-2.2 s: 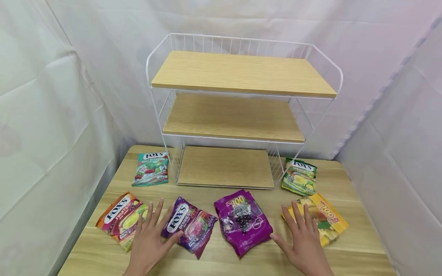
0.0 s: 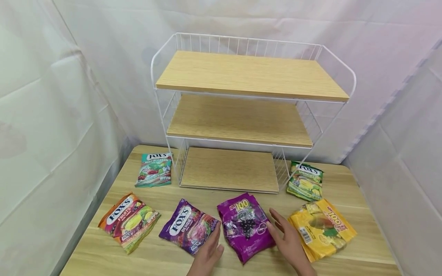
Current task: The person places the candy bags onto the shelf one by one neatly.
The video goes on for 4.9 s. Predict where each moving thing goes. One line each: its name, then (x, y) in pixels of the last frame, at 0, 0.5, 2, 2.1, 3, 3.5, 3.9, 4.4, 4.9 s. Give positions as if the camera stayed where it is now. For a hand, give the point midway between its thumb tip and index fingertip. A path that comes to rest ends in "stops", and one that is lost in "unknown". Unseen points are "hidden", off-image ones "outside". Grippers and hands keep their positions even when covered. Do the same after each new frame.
left hand: (220, 236) (224, 239) (224, 224) (223, 223) (221, 220) (224, 224) (227, 224) (229, 225) (234, 225)
right hand: (269, 217) (268, 217) (267, 225) (267, 225) (266, 228) (265, 227) (260, 229) stops

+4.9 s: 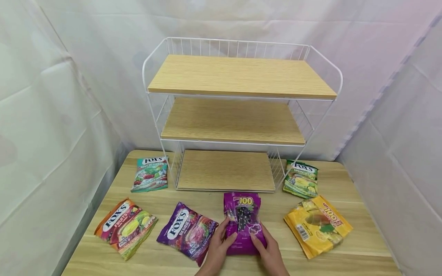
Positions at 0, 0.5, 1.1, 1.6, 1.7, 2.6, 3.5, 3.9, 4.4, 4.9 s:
magenta Lot 100 blackcurrant gummy bag: (243, 222) (241, 222) (239, 217) (238, 213) (238, 213) (234, 204) (231, 195) (228, 189) (227, 180) (229, 168)
left hand: (232, 225) (233, 227) (230, 226) (229, 224) (229, 225) (220, 225) (214, 218) (213, 212) (211, 205) (211, 195)
right hand: (255, 227) (252, 228) (252, 225) (253, 225) (252, 225) (253, 225) (248, 223) (244, 220) (242, 212) (243, 203)

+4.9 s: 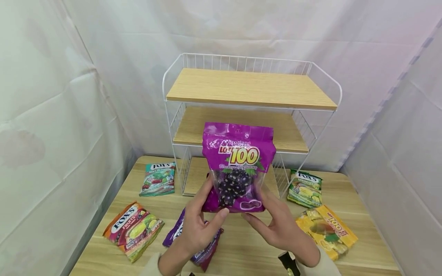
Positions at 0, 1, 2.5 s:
magenta Lot 100 blackcurrant gummy bag: (237, 168) (239, 150) (229, 114)
left hand: (220, 192) (222, 175) (213, 142)
right hand: (250, 201) (253, 182) (248, 142)

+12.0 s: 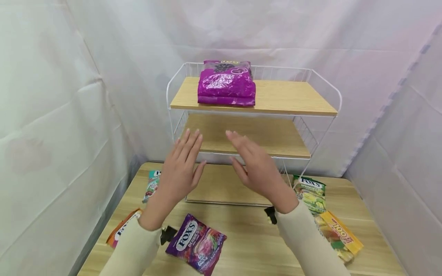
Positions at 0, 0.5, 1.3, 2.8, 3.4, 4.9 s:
purple Fox's Berries candy bag: (197, 244) (197, 244) (198, 241) (202, 238) (206, 238) (226, 231)
left hand: (203, 149) (191, 194) (182, 246) (192, 252) (197, 249) (217, 234)
right hand: (228, 148) (219, 183) (214, 219) (214, 230) (220, 237) (238, 240)

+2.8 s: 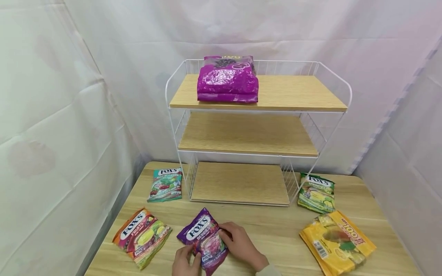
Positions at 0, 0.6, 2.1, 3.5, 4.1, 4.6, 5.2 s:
purple Fox's Berries candy bag: (205, 240) (209, 240) (230, 232) (234, 231) (235, 232) (237, 234) (241, 233)
left hand: (196, 253) (201, 250) (221, 235) (221, 236) (225, 238) (229, 240) (232, 239)
right hand: (218, 231) (224, 238) (243, 241) (249, 240) (244, 241) (246, 242) (249, 241)

